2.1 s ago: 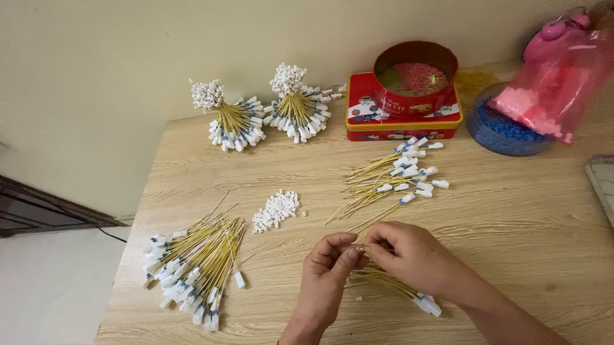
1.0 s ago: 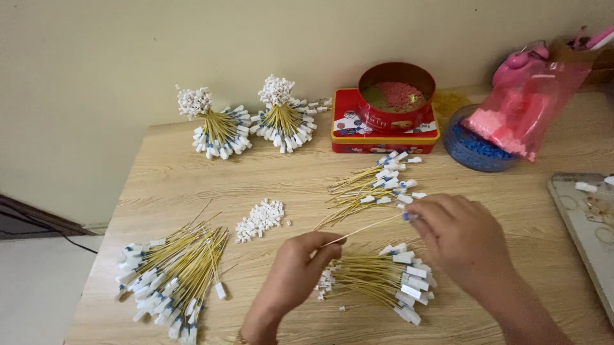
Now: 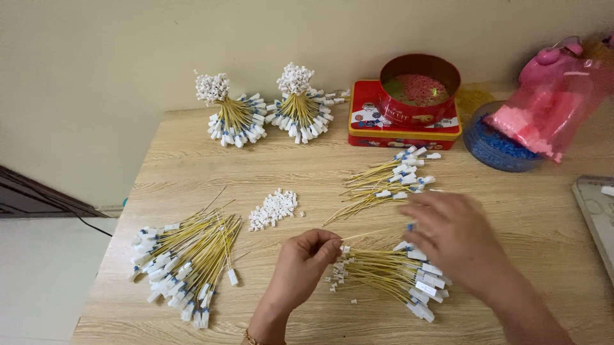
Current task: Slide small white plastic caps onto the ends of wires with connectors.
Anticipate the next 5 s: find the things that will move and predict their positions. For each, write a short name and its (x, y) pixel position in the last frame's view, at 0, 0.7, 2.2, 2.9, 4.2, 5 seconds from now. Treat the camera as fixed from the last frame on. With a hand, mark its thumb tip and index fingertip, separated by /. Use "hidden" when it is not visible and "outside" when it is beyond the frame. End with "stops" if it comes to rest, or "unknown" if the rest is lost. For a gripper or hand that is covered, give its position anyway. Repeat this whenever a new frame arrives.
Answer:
yellow wire with white connector: (376, 233) (369, 245) (377, 241) (372, 243) (378, 249) hidden
small white plastic cap: hidden hidden (333, 233) (344, 243) (351, 248) hidden
left hand: (338, 242)/(340, 244) (343, 249)/(348, 248) (331, 236)/(333, 228) (335, 243)/(342, 237) (344, 248)/(350, 243) (338, 247)/(334, 235)
right hand: (405, 236)/(402, 209) (357, 247)/(356, 244) (361, 242)/(364, 248) (360, 243)/(363, 247) (357, 249)/(360, 248) (383, 206)/(378, 195)

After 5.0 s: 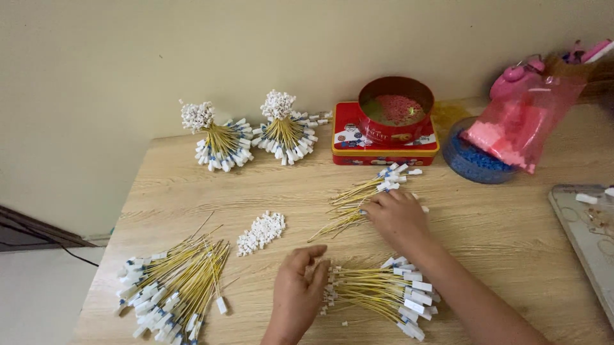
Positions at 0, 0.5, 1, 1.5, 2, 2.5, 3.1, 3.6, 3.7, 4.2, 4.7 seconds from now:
yellow wire with white connector: (343, 223) (362, 238) (354, 257) (359, 255) (369, 250) (369, 249) (364, 254) (367, 257) (367, 256) (366, 263) (368, 269)
small white plastic cap: hidden hidden hidden hidden hidden hidden (329, 254) (338, 258) (339, 258) (344, 263) (337, 267)
left hand: (327, 263)/(324, 251) (337, 254)/(338, 254) (336, 260)/(333, 257) (337, 262)/(334, 262) (278, 233)/(271, 230) (277, 231)/(275, 235) (325, 257)/(327, 249) (332, 261)/(336, 255) (332, 262)/(336, 256) (338, 266)/(342, 261) (325, 274)/(329, 268)
right hand: (371, 218)/(365, 208) (398, 242)/(396, 234) (344, 263)/(340, 253) (349, 260)/(344, 248) (352, 252)/(357, 248) (353, 252)/(353, 249) (350, 259)/(352, 262) (349, 260)/(356, 256) (349, 261)/(356, 255) (349, 267)/(352, 262) (382, 270)/(382, 263)

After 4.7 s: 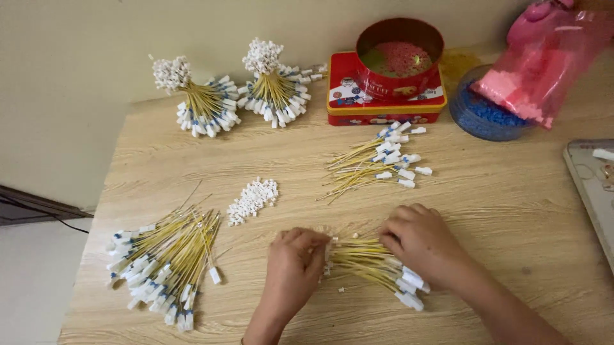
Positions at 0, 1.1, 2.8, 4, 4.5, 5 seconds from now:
pink plastic bag of parts: (537, 72) (537, 72) (517, 61) (523, 75) stops
yellow wire with white connector: hidden (360, 190) hidden (369, 230) (366, 232) (372, 234)
left hand: (321, 247)/(326, 240) (330, 225)/(326, 210) unknown
right hand: (382, 241)/(382, 234) (388, 186)/(390, 174) (440, 115)/(465, 84) (360, 234)/(359, 233) (353, 237)/(350, 232) (353, 238)/(354, 234)

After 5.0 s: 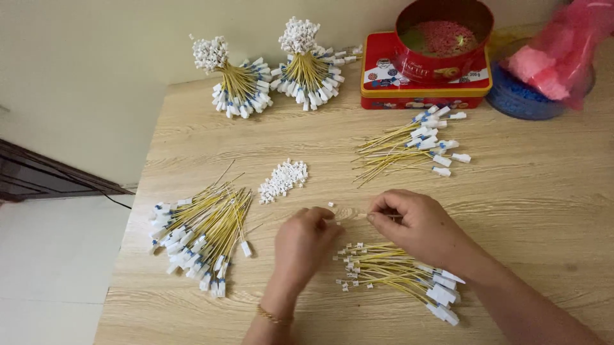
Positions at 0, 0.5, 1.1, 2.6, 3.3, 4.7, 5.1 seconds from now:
yellow wire with white connector: (391, 216) (393, 217) (390, 224) (391, 228) (388, 230) hidden hidden
yellow wire with white connector: hidden hidden hidden hidden hidden (404, 222) (387, 223)
left hand: (337, 226)/(329, 215) (345, 222)/(343, 216) (349, 229)/(356, 221) (354, 233)/(359, 227) (354, 235)/(359, 230) (392, 229)/(392, 222) (365, 230)/(366, 231)
right hand: (372, 219)/(373, 216) (375, 221)/(377, 222) (372, 229)/(375, 225) (372, 233)/(370, 229) (370, 234)/(371, 227) (429, 232)/(424, 210) (390, 226)/(388, 210)

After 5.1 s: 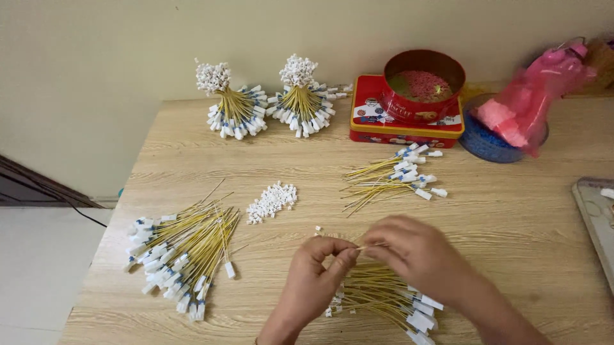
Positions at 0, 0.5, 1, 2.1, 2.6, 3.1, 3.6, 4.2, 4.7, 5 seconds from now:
yellow wire with white connector: (372, 246) (375, 244) (382, 242) (378, 245) (374, 247) (376, 248) (375, 250) (376, 253) (372, 256) (376, 267)
left hand: (352, 253)/(352, 255) (345, 249)/(350, 248) (304, 229)/(301, 223) (337, 242)/(345, 242) (343, 245)/(350, 250) (335, 245)/(344, 242) (337, 248)/(345, 245) (341, 252)/(338, 238) (345, 256)/(342, 244) (344, 263)/(345, 256)
right hand: (376, 249)/(374, 234) (363, 247)/(361, 249) (365, 242)/(368, 242) (363, 245)/(367, 248) (360, 250)/(362, 252) (360, 250)/(363, 253) (358, 249)/(364, 251) (360, 255)/(364, 254) (358, 257)/(359, 256) (414, 202)/(421, 196)

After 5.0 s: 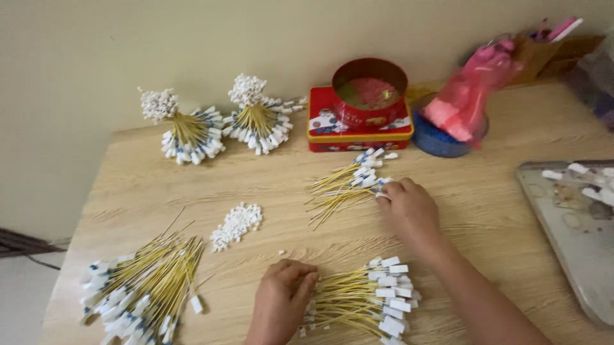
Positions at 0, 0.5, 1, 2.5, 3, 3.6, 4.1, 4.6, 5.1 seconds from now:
yellow wire with white connector: (357, 204) (363, 210) (343, 241) (347, 249) (349, 251) (349, 252) (351, 251) (345, 253) (346, 263)
small white plastic cap: (282, 252) (282, 252) (282, 252) (282, 252) (297, 252) (317, 251) (322, 253) (325, 254) hidden
left hand: (312, 273)/(313, 266) (314, 252)/(304, 232) (316, 256)/(317, 255) (280, 254)/(275, 238) (283, 248)/(279, 248) (306, 248)/(317, 241) (310, 250)/(319, 247) (314, 253)/(321, 253) (312, 263)/(314, 259)
right hand: (373, 202)/(380, 196) (382, 195)/(389, 187) (381, 244)/(382, 234) (332, 254)/(333, 253) (333, 257)/(337, 258) (338, 254)/(340, 254) (337, 254)/(340, 256) (328, 258)/(336, 253) (364, 215)/(372, 210)

